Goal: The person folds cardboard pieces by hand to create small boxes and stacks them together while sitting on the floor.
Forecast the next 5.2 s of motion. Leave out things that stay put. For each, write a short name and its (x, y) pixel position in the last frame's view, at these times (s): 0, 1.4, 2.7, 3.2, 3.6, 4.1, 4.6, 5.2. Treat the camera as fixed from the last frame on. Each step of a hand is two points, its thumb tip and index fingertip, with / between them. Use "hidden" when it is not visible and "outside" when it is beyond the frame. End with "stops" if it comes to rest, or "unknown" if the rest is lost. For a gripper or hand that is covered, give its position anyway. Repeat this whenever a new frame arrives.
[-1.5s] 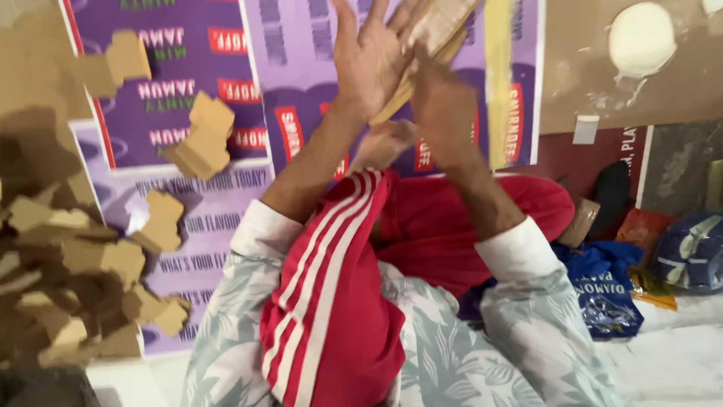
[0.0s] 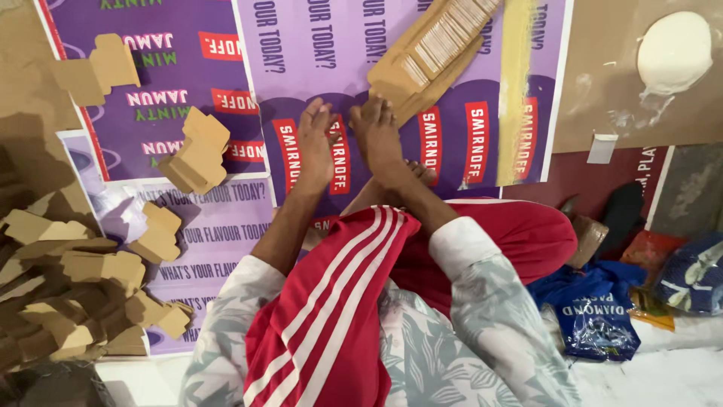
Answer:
bundle of folded cardboard boxes: hidden (332, 134) (323, 131) (280, 149) (297, 149) (290, 144) (259, 151) (303, 158)
small brown cardboard box piece: hidden hidden (235, 197) (235, 197) (235, 197) (235, 197) (283, 138) (302, 133)
left hand: (325, 110)/(323, 102) (341, 125)/(341, 127) (330, 122)/(328, 128) (306, 147)/(285, 137) (317, 138)/(314, 130) (315, 146)/(298, 127) (270, 145)/(258, 144) (318, 147)/(310, 133)
right hand: (357, 134)/(357, 107) (345, 128)/(344, 112) (335, 136)/(337, 120) (332, 135)/(348, 99) (330, 162)/(313, 114) (311, 163)/(303, 143) (321, 168)/(307, 147) (334, 133)/(322, 114)

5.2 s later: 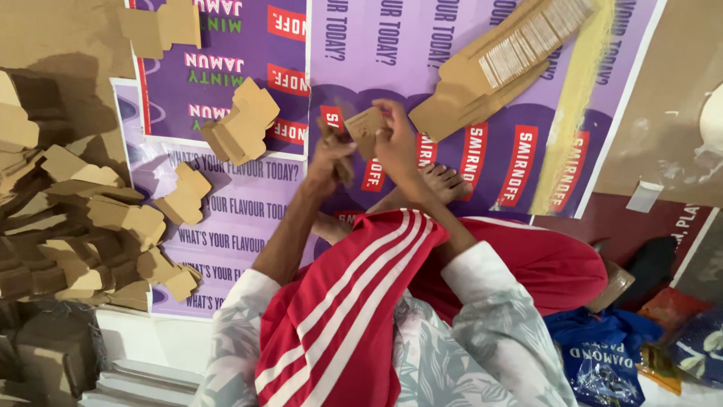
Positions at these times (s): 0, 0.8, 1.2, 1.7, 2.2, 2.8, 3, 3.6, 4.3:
bundle of folded cardboard boxes: (337, 153) (390, 133) (378, 133) (383, 134) (385, 135) (390, 139) (387, 135) (375, 137) (392, 145)
left hand: (354, 145)/(347, 130) (407, 126)/(392, 122) (394, 125)/(387, 121) (401, 121)/(396, 121) (400, 129)/(391, 126) (396, 115)/(407, 119) (398, 113)/(400, 122) (382, 125)/(380, 114) (398, 132)/(406, 131)
right hand: (372, 134)/(364, 113) (417, 131)/(425, 95) (411, 134)/(412, 111) (404, 133)/(403, 117) (421, 126)/(422, 93) (408, 122)/(416, 94) (402, 131)/(400, 120) (414, 135)/(423, 107) (407, 133)/(408, 118)

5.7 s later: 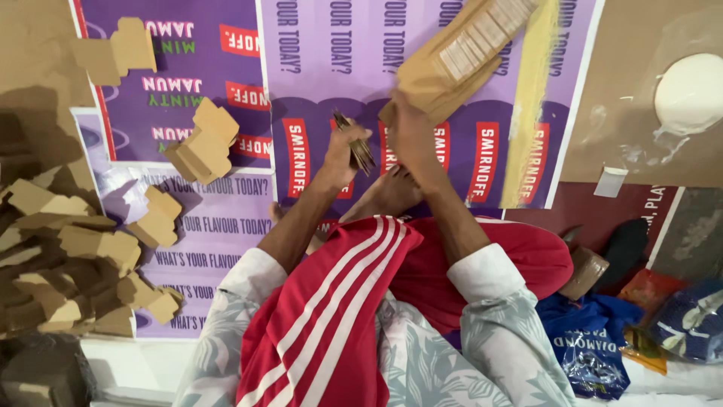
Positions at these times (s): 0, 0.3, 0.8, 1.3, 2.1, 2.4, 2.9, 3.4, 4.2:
bundle of folded cardboard boxes: (355, 145) (353, 138) (355, 142) (356, 139) (364, 140) (363, 143) (364, 143) (370, 142) (363, 143)
left hand: (366, 130)/(356, 130) (361, 122)/(359, 124) (360, 127)/(359, 127) (364, 127)/(365, 128) (375, 131)/(371, 125) (373, 132)/(369, 129) (372, 136)/(370, 129) (376, 136)/(373, 127) (371, 134)/(368, 134)
right hand: (384, 116)/(392, 90) (376, 137)/(379, 107) (381, 135)/(383, 110) (385, 127)/(399, 88) (377, 130)/(388, 108) (389, 121)/(404, 92) (392, 122)/(401, 99) (386, 130)/(394, 108) (401, 126)/(392, 96)

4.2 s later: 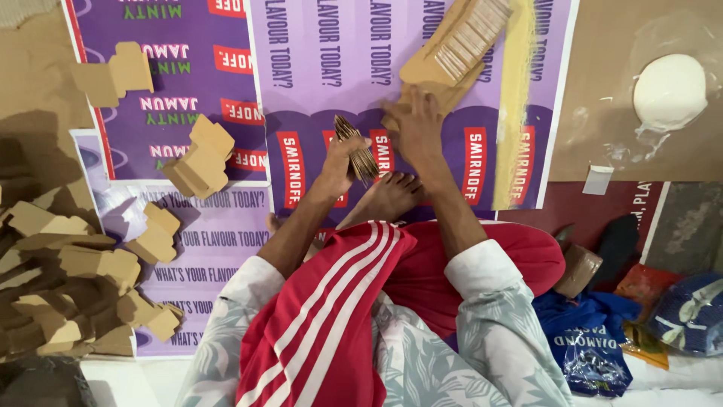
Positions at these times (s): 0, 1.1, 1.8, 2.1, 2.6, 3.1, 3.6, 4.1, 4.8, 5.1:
bundle of folded cardboard boxes: (357, 150) (352, 152) (339, 170) (296, 176) (291, 197) (341, 153) (359, 143) (370, 146) (375, 147) (347, 145)
small brown cardboard box piece: hidden (366, 121) (299, 183) (319, 175) (353, 162) (348, 124) hidden hidden hidden hidden
left hand: (365, 141)/(362, 141) (357, 140)/(357, 130) (342, 156)/(343, 148) (294, 163)/(301, 157) (298, 195)/(316, 171) (346, 151)/(352, 128) (363, 126)/(356, 121) (377, 133)/(369, 126) (382, 137)/(375, 123) (348, 128)/(347, 122)
right hand: (394, 133)/(385, 105) (397, 124)/(400, 117) (355, 144)/(352, 137) (324, 169)/(320, 154) (314, 192)/(320, 149) (353, 141)/(352, 129) (392, 120)/(396, 120) (416, 121)/(411, 97) (405, 118)/(408, 100) (382, 139)/(371, 122)

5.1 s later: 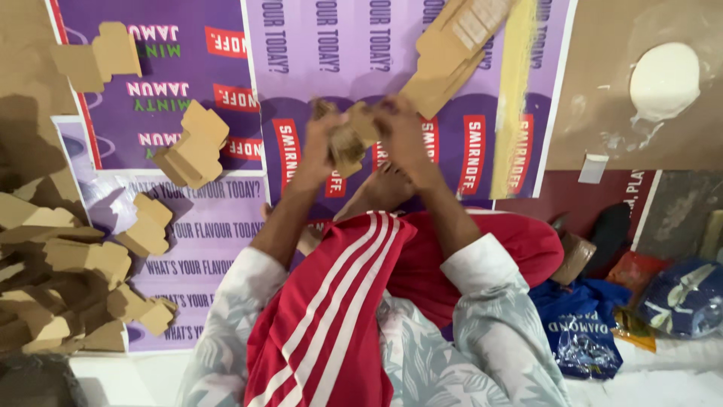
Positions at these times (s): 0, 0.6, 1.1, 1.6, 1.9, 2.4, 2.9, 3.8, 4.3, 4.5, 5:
bundle of folded cardboard boxes: (341, 138) (354, 144) (384, 122) (368, 123) (378, 124) (375, 123) (398, 106) (396, 153) (397, 169) (399, 160) (407, 156)
left hand: (343, 121)/(341, 115) (353, 132)/(357, 115) (392, 107)/(385, 103) (373, 102)/(369, 101) (382, 112)/(375, 98) (381, 110)/(373, 98) (391, 111)/(391, 92) (393, 125)/(402, 137) (382, 125)/(398, 133) (380, 122)/(397, 134) (394, 123)/(399, 134)
right hand: (377, 132)/(366, 115) (366, 127)/(369, 118) (416, 104)/(434, 56) (401, 108)/(429, 55) (412, 93)/(421, 78) (416, 95)/(423, 65) (407, 120)/(421, 94) (385, 175)/(410, 142) (391, 164)/(409, 137) (440, 142)/(454, 117) (451, 134)/(430, 135)

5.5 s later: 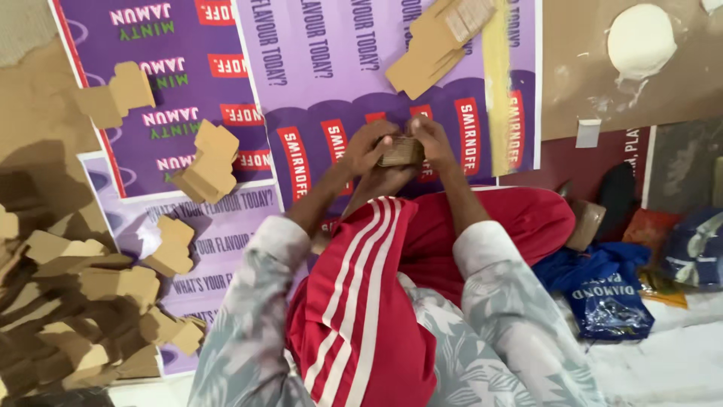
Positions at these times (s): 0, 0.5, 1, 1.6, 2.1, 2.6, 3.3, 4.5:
fanned stack of flat cardboard blanks: (441, 41) (441, 41) (441, 41) (461, 24) (460, 18) (455, 15) stops
bundle of folded cardboard boxes: (400, 150) (398, 140) (369, 156) hidden hidden hidden hidden hidden
left hand: (392, 129)/(395, 125) (394, 148)/(392, 123) (350, 157)/(350, 148) (426, 76)/(445, 58) (423, 75)/(439, 54) (417, 84)/(435, 60) (387, 81)/(387, 63) (379, 92)/(364, 97)
right hand: (410, 120)/(411, 129) (406, 146)/(408, 126) (395, 147)/(395, 144) (506, 25)/(511, 16) (482, 30)/(489, 15) (461, 45)/(476, 23) (397, 101)/(424, 59) (401, 83)/(414, 44)

